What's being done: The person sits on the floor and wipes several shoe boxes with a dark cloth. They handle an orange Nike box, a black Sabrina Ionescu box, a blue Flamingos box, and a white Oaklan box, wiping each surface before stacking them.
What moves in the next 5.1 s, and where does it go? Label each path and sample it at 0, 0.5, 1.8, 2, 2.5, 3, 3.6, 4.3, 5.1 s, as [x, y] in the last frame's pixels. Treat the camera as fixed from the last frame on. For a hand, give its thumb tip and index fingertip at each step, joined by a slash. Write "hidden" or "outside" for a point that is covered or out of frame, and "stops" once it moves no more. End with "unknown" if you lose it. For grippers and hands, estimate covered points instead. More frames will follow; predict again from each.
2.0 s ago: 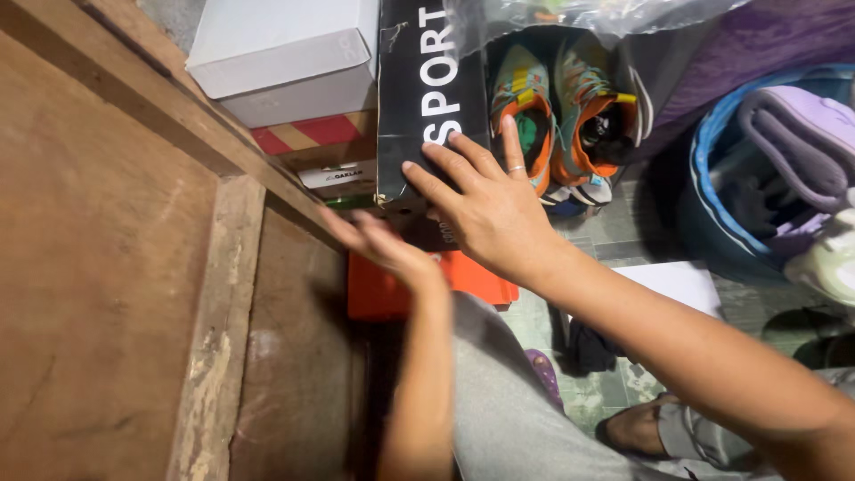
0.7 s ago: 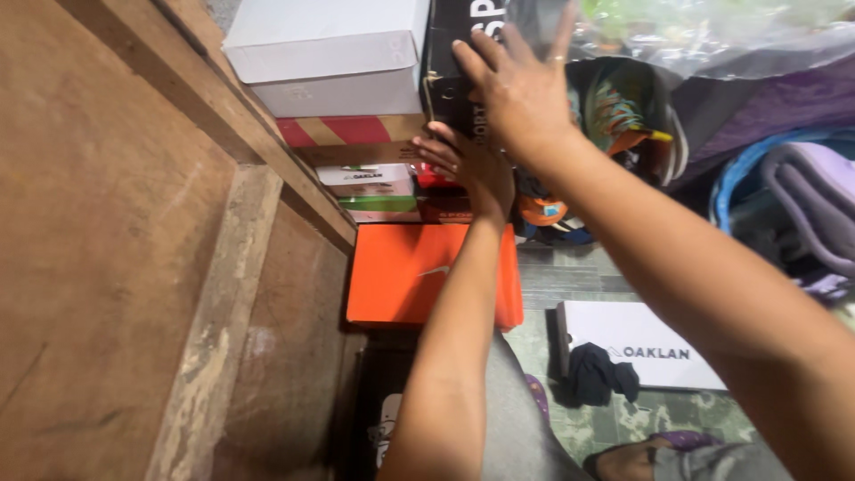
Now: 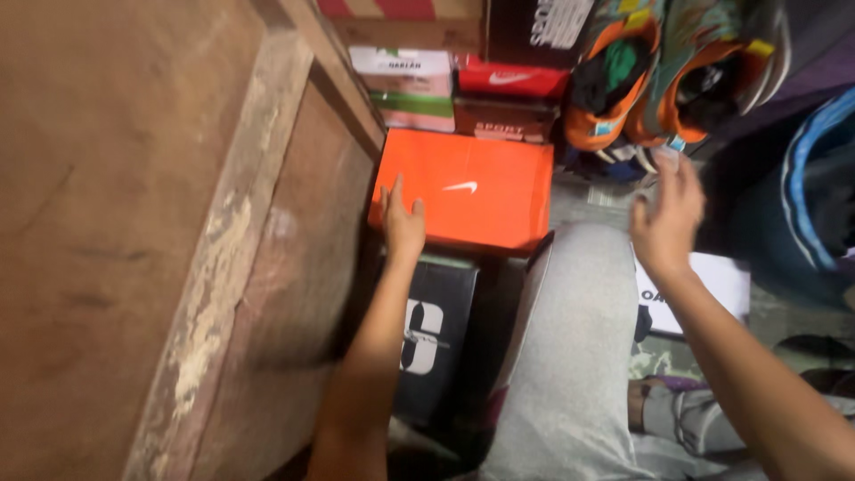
orange Nike shoe box: [462, 190] [462, 190] [462, 190] [462, 190] [462, 190] [462, 190] [462, 190] [435, 156] [421, 259]
dark cloth: [643, 322] [615, 304] [634, 261] [627, 204] [497, 191] [477, 226] [502, 231] [521, 225] [538, 264]
left hand: [420, 202]/[398, 174] [436, 234]/[422, 217] [363, 284]/[349, 272] [344, 332]/[323, 334] [378, 366]/[387, 377] [366, 364]/[384, 372] [391, 294]/[355, 290] [362, 192]/[351, 188] [347, 335]/[357, 329]
right hand: [639, 202]/[658, 156] [594, 324]/[592, 291] [642, 248]/[632, 237] [654, 194]/[641, 171] [563, 172]/[544, 141] [510, 209]/[494, 189] [532, 187]/[524, 195] [521, 203]/[522, 205] [508, 250]/[502, 242]

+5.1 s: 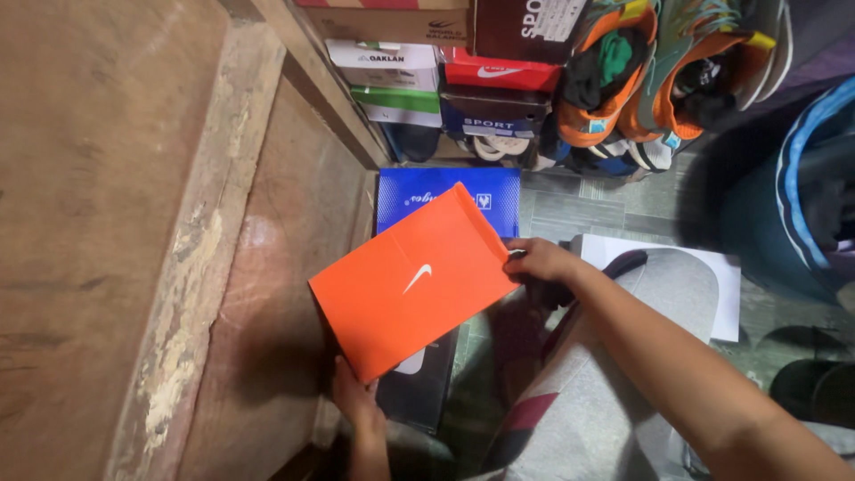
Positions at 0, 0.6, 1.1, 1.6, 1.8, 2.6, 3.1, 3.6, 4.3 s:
orange Nike shoe box: [415, 281] [413, 290] [422, 279] [420, 264] [406, 296] [401, 345] [410, 334] stops
dark cloth: [545, 291] [539, 286] [551, 282] [551, 273] [538, 289] [535, 304] [540, 264] [513, 260] [526, 246]
blue Flamingos shoe box: [444, 195] [444, 195] [444, 195] [444, 195] [444, 195] [444, 195] [441, 190] [444, 183] [471, 156]
left hand: [338, 362]/[348, 355] [323, 369]/[326, 362] [343, 346]/[363, 328] [349, 335]/[352, 308] [359, 374]/[348, 355] [357, 417]/[306, 428] [381, 221]/[375, 213] [388, 226]/[385, 232] [405, 189]/[404, 202]
right hand: [507, 269]/[500, 259] [507, 248]/[507, 251] [515, 248]/[515, 248] [524, 238]/[524, 238] [505, 257]/[504, 262] [495, 287]/[479, 274] [516, 236]/[514, 228] [507, 232]/[523, 222] [530, 219]/[527, 222]

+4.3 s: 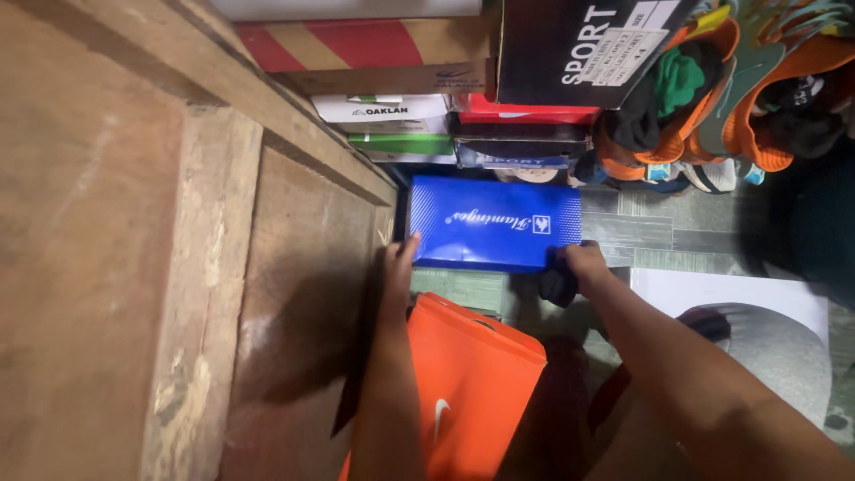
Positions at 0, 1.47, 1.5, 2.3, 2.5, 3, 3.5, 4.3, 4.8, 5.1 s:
orange Nike shoe box: [454, 401] [454, 401] [454, 401] [454, 401] [454, 401] [454, 401] [454, 401] [400, 392] stops
dark cloth: [558, 281] [626, 285] [630, 285] [780, 388] [790, 420] [784, 436] [815, 448] [512, 401] [436, 374] [437, 369]
blue Flamingos shoe box: [494, 223] [488, 441] [492, 442] [728, 358] [757, 351] [736, 351] [727, 355] [801, 365] stops
left hand: [417, 235]/[416, 246] outside/[285, 438] outside/[286, 437] outside/[536, 391] [720, 438]/[632, 359] [651, 363]/[620, 336] [625, 343]/[575, 318] outside outside/[373, 471] outside
right hand: [560, 250]/[557, 252] [662, 246]/[624, 200] [668, 245]/[630, 200] [820, 351]/[805, 325] [828, 384]/[820, 371] [830, 405]/[830, 393] outside [525, 353]/[508, 332] [448, 397]/[449, 325] [462, 399]/[452, 325]

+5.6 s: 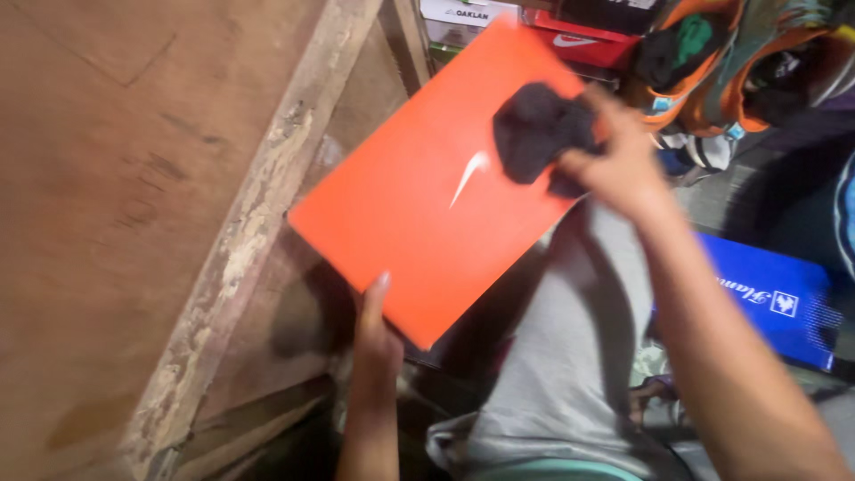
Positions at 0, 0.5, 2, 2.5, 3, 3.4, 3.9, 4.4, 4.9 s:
orange Nike shoe box: [454, 187] [691, 203] [718, 265] [725, 271] [730, 265] [725, 267] stops
dark cloth: [542, 134] [817, 223] [671, 145] [659, 234] [657, 183] [732, 172] [646, 187] [782, 208] [732, 201]
left hand: [383, 279]/[375, 246] [594, 224]/[555, 174] [625, 239]/[591, 205] [606, 221]/[595, 207] [625, 246]/[594, 209] [630, 254]/[598, 211] [621, 256]/[594, 214] stops
right hand: [564, 158]/[589, 87] [814, 248]/outside [656, 182]/[667, 141] [648, 269]/[657, 224] [652, 207]/[659, 166] [717, 180]/[727, 156] [640, 214]/[644, 172] [769, 222]/[784, 200] [719, 221]/[739, 196]

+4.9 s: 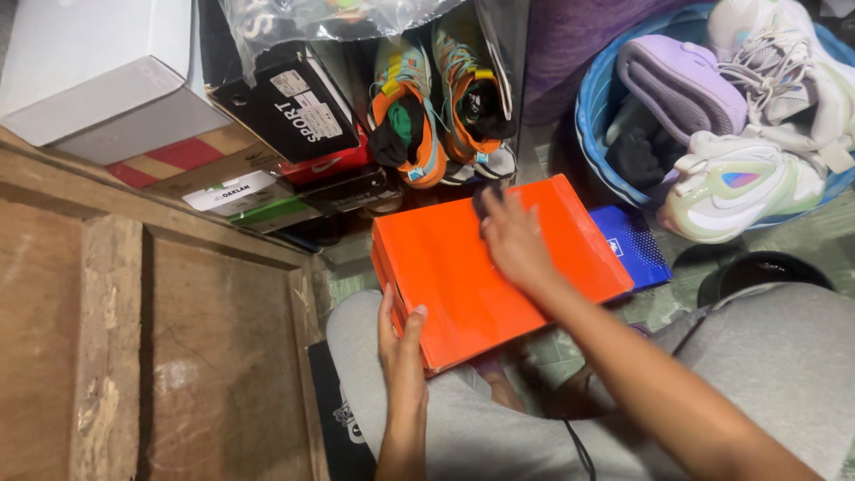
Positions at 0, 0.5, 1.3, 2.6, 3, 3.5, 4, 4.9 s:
orange Nike shoe box: [501, 270] [497, 262] [495, 268] [506, 262] [507, 258] [542, 241] [526, 258] [527, 261]
dark cloth: [488, 202] [441, 275] [537, 169] [573, 261] [603, 258] [665, 220] [563, 221] [576, 270]
left hand: [419, 314]/[394, 285] [414, 309]/[390, 285] [422, 311]/[397, 285] [402, 290]/[388, 278] [416, 220]/[374, 220] [465, 329]/[393, 230] [460, 353]/[381, 268] [467, 360]/[394, 285]
right hand: [489, 223]/[491, 194] [452, 314]/[449, 274] [529, 182]/[534, 159] [576, 285]/[571, 255] [609, 278]/[603, 248] [660, 247]/[663, 209] [578, 246]/[560, 219] [601, 253]/[575, 227]

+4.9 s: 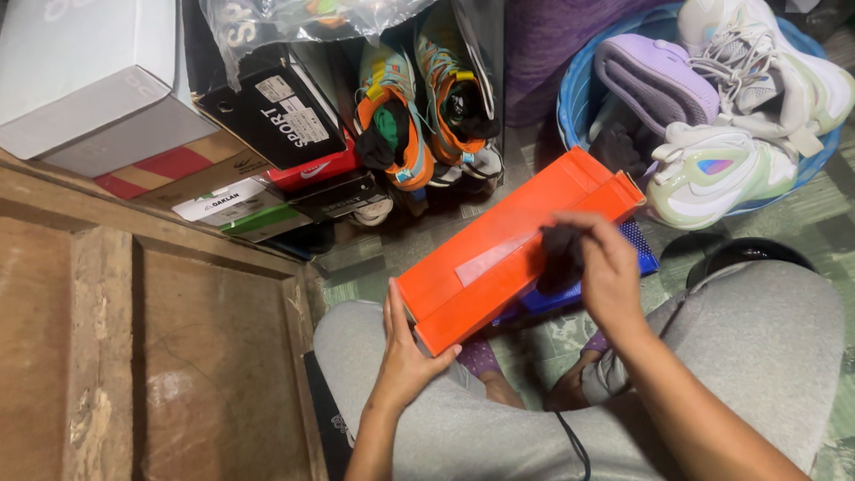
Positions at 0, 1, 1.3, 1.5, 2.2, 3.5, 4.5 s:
orange Nike shoe box: [514, 250] [511, 252] [517, 258] [532, 267] [522, 268] [527, 244] [549, 247]
dark cloth: [560, 255] [621, 164] [715, 129] [742, 137] [635, 182] [498, 254] [458, 261]
left hand: [459, 349]/[386, 278] [447, 327]/[371, 270] [390, 275]/[401, 268] [400, 275]/[437, 284] [442, 276]/[475, 286] [475, 347]/[396, 282] [473, 348]/[405, 278]
right hand: [583, 238]/[558, 214] [661, 115]/[636, 85] [731, 134]/[737, 92] [753, 136]/[764, 90] [535, 167]/[545, 166] [483, 274]/[489, 218] [488, 309]/[465, 266]

